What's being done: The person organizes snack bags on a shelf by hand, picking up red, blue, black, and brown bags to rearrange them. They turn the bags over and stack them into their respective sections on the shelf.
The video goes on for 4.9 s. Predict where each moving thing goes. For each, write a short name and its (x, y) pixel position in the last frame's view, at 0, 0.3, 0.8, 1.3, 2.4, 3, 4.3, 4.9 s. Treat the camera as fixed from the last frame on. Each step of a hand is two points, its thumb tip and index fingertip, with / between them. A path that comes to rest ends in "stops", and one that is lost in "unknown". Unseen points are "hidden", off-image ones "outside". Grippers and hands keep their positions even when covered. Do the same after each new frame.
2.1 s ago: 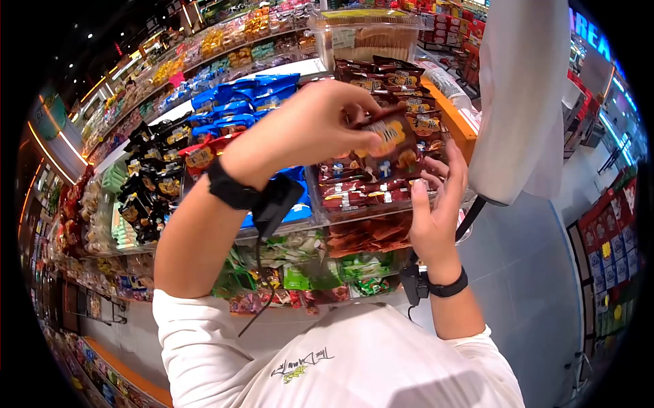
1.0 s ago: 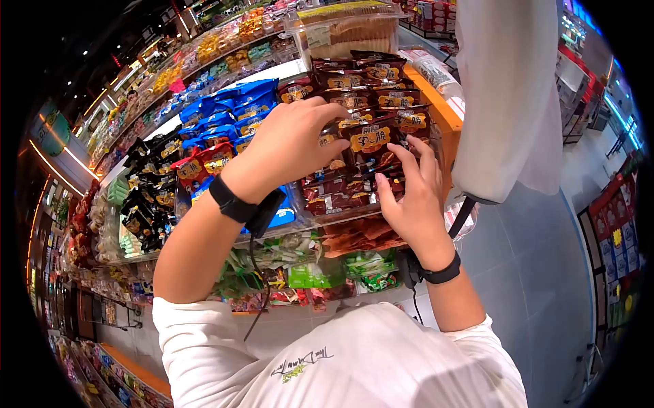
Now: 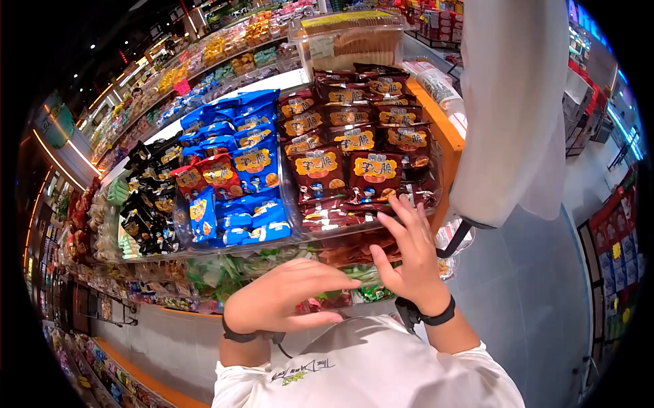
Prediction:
brown snack bag: (296, 104) (296, 104) (296, 104) (296, 104) hidden hidden (299, 86) (302, 88)
left hand: (338, 320)/(355, 284) (344, 317)/(353, 286) (313, 311)/(325, 292) (263, 219)/(269, 171) (313, 171)/(303, 95) (305, 173)/(296, 113) (289, 88)/(297, 70) (295, 101)/(299, 79)
right hand: (373, 251)/(381, 213) (367, 237)/(379, 191) (362, 212)/(372, 169) (362, 214)/(370, 173) (319, 217)/(333, 197) (348, 179)/(347, 148) (347, 195)/(315, 157) (346, 192)/(315, 155)

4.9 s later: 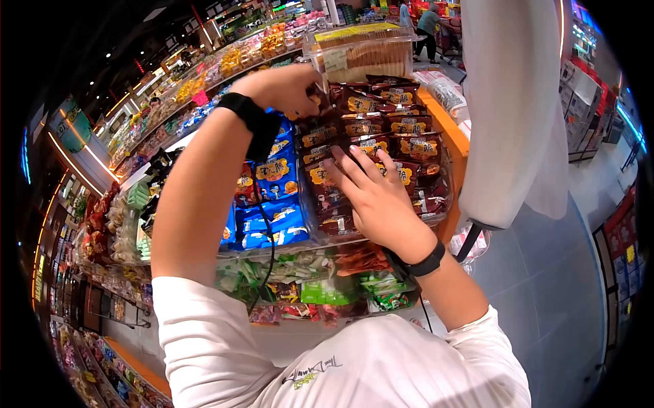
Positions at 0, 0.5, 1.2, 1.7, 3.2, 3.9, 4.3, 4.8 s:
brown snack bag: (318, 100) (315, 80) (315, 94) (320, 96) (302, 107) stops
brown snack bag: (319, 135) (319, 135) (319, 135) (319, 135) (323, 133) (322, 119) (311, 87) (325, 97)
left hand: (312, 112)/(315, 91) (306, 87)/(314, 69) (316, 101)/(306, 91) (316, 112)/(321, 85) (311, 142)/(307, 130) (314, 131)/(311, 109) (307, 99)/(301, 77) (318, 103)/(317, 83)

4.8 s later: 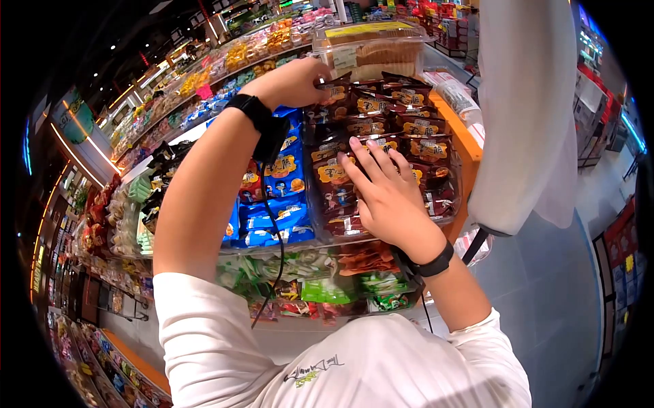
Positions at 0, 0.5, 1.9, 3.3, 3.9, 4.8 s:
brown snack bag: (334, 94) (331, 109) (330, 108) (340, 129) (327, 126) (327, 126)
left hand: (327, 100)/(326, 80) (328, 118)/(326, 103) (327, 115)/(325, 89) (336, 135)/(334, 119) (339, 160)/(325, 139) (326, 153)/(324, 133)
right hand: (368, 195)/(346, 156) (367, 194)/(345, 156) (381, 166)/(370, 134) (375, 177)/(369, 138) (375, 182)/(373, 138) unknown

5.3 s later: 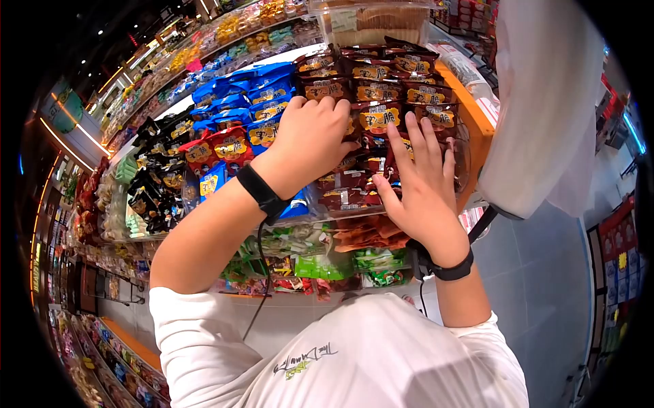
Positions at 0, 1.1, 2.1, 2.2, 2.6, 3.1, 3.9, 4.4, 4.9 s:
brown snack bag: (379, 125) (379, 125) (379, 125) (379, 125) (379, 125) (379, 125) (376, 133) (373, 138) (382, 131)
brown snack bag: (345, 124) (334, 111) stops
brown snack bag: (347, 163) (348, 150) (341, 144) (338, 136) (337, 125) (340, 123) hidden hidden hidden
left hand: (350, 148)/(338, 108) (327, 162)/(334, 131) (335, 164)/(326, 106) (331, 156)/(324, 100) (325, 131)/(337, 73) (335, 123)/(332, 57) (334, 142)/(340, 102) (333, 138)/(342, 110) (348, 150)/(354, 100)
right hand: (380, 177)/(393, 125) (363, 186)/(333, 140) (351, 183)/(356, 155) (349, 181)/(355, 146) (357, 168)/(357, 127) (383, 155)/(371, 133) (396, 146)/(379, 108) (393, 139)/(375, 110) (400, 160)/(413, 109)

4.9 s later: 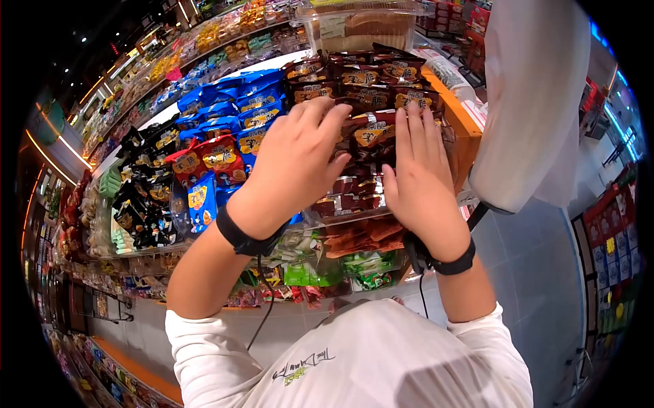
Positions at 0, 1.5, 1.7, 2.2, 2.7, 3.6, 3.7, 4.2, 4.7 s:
brown snack bag: hidden hidden hidden (338, 147) (325, 144) stops
left hand: (341, 156)/(348, 107) (369, 113)/(367, 104) (373, 123)/(374, 114) (335, 186)/(338, 136) (322, 174)/(334, 160) (370, 157)/(367, 104) (374, 165)/(370, 110) (352, 159)/(364, 113) (380, 186)/(375, 141)
right hand: (392, 164)/(404, 114) (403, 183)/(424, 143) (402, 180)/(424, 142) (398, 174)/(419, 137) (386, 177)/(403, 136) (393, 179)/(401, 147) (394, 160)/(400, 135) (386, 150)/(383, 117) (386, 177)/(384, 138)

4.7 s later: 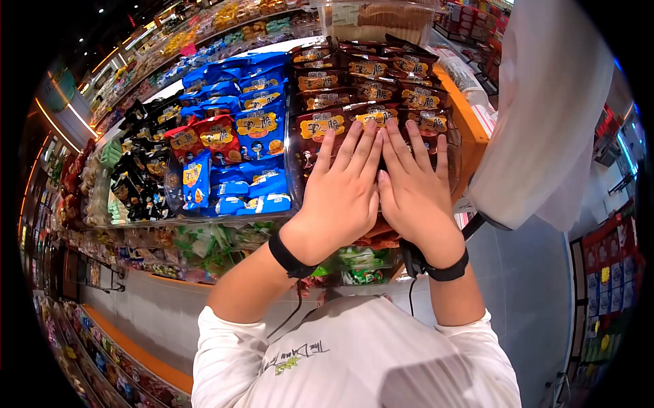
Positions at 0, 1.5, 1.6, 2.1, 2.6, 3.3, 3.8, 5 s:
left hand: (376, 182)/(375, 135) (371, 186)/(353, 146) (373, 188)/(350, 147) (375, 192)/(350, 151) (374, 184)/(348, 146) (372, 174)/(348, 141) (374, 179)/(355, 123) (328, 234)/(333, 198)
right hand: (383, 174)/(386, 133) (404, 165)/(401, 155) (407, 166)/(402, 153) (404, 155)/(405, 143) (402, 152)/(407, 151) (402, 162)/(406, 159) (396, 152)/(419, 107) (348, 219)/(343, 171)

